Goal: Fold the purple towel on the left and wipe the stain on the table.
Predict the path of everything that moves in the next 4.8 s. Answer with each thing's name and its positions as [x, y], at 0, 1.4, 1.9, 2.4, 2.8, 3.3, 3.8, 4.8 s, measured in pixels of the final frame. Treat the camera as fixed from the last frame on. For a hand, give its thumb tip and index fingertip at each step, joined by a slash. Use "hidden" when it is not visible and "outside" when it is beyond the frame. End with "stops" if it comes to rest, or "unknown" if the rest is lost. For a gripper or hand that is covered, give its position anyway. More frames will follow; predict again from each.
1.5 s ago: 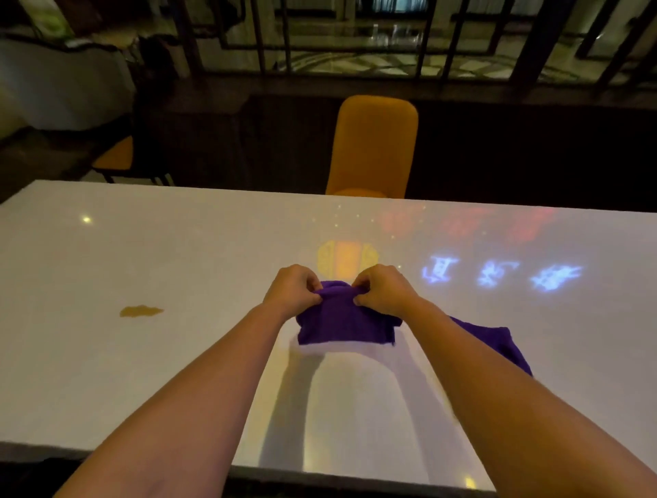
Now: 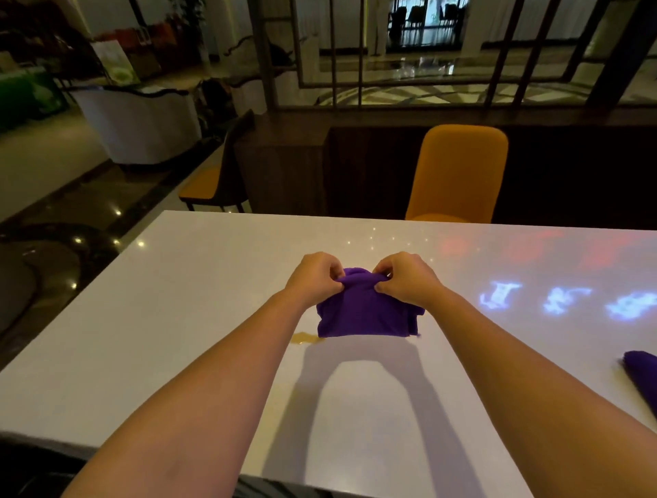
dark purple towel: [366, 306] [351, 336] [315, 318] [322, 326] [327, 320] [267, 316] [353, 329] [301, 317]
left hand: [342, 283]/[346, 282] [263, 340]/[256, 307] [256, 353]/[246, 316] [256, 354]/[246, 316] [255, 353]/[229, 312] [257, 351]/[234, 313] [254, 353]/[228, 313] [292, 316]/[284, 277]
right hand: [376, 280]/[372, 272] [331, 329]/[359, 308] [288, 309]/[326, 296] [299, 332]/[320, 315] [310, 318]/[326, 311] [246, 325]/[265, 307] [335, 328]/[358, 318] [329, 318]/[337, 289]

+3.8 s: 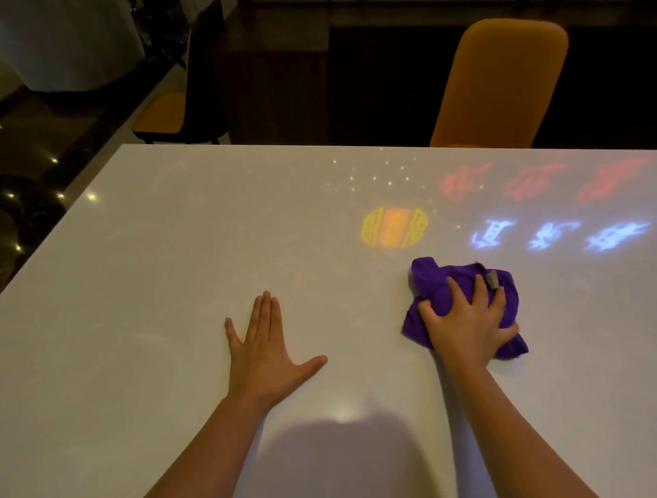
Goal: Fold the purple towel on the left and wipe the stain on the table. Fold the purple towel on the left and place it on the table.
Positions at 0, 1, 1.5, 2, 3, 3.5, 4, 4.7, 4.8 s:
dark purple towel: [464, 306] [404, 304] [405, 308] [452, 270] outside outside outside outside outside
left hand: [322, 353]/[267, 295] [385, 298]/[363, 236] [392, 317]/[390, 305] [435, 246]/[441, 234] outside outside outside outside outside
right hand: [424, 303]/[450, 285] [428, 293]/[434, 248] [428, 311]/[423, 302] [493, 243]/[481, 234] outside outside outside outside outside

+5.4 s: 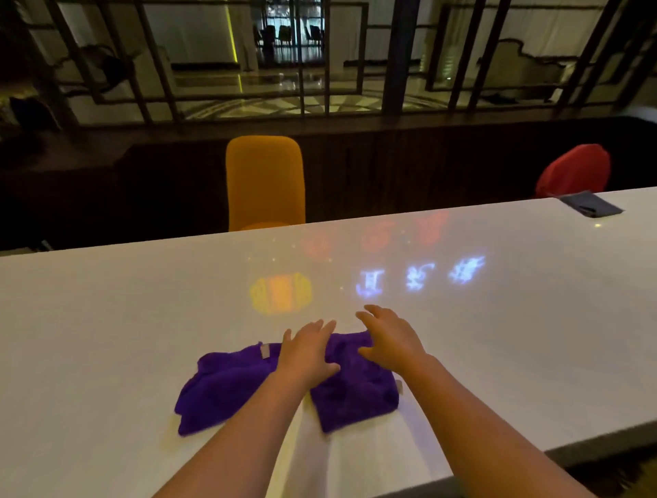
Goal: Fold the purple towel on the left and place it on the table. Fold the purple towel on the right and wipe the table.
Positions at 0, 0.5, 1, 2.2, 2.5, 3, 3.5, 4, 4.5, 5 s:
purple towel: [354, 382] [346, 386] [341, 364] [55, 301] [79, 348] [104, 393] [102, 400] [23, 409] [107, 379] [85, 402]
left hand: [339, 363]/[333, 315] [335, 385]/[330, 358] [310, 345]/[311, 333] outside [4, 338]/[8, 324] [42, 385]/[51, 376] outside outside outside outside
right hand: [358, 348]/[356, 308] [352, 381]/[351, 362] [340, 344]/[338, 330] [11, 281]/[12, 264] [47, 328]/[50, 313] [80, 374]/[84, 372] [26, 402]/[69, 357] outside [36, 376]/[75, 343] [9, 407]/[54, 368]

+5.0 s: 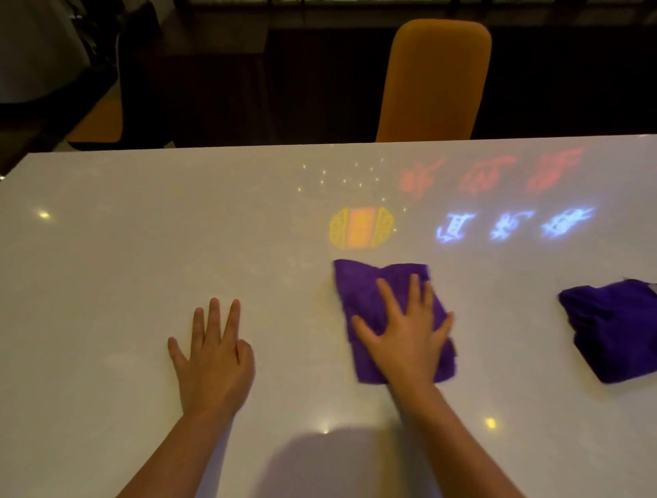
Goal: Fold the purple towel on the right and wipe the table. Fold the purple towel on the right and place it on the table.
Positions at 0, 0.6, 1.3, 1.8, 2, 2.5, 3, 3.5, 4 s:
purple towel: [393, 320] [331, 317] [329, 320] [351, 337] [378, 294] [618, 99] outside outside outside
left hand: [238, 338]/[229, 299] [244, 336]/[227, 297] [324, 331]/[313, 286] [320, 316]/[329, 308] [345, 269]/[354, 253] [585, 52]/[593, 11] outside outside outside
right hand: [356, 318]/[384, 280] [290, 313]/[323, 274] [340, 317]/[338, 285] [364, 314]/[361, 308] [395, 265]/[389, 251] [651, 35]/outside outside outside outside

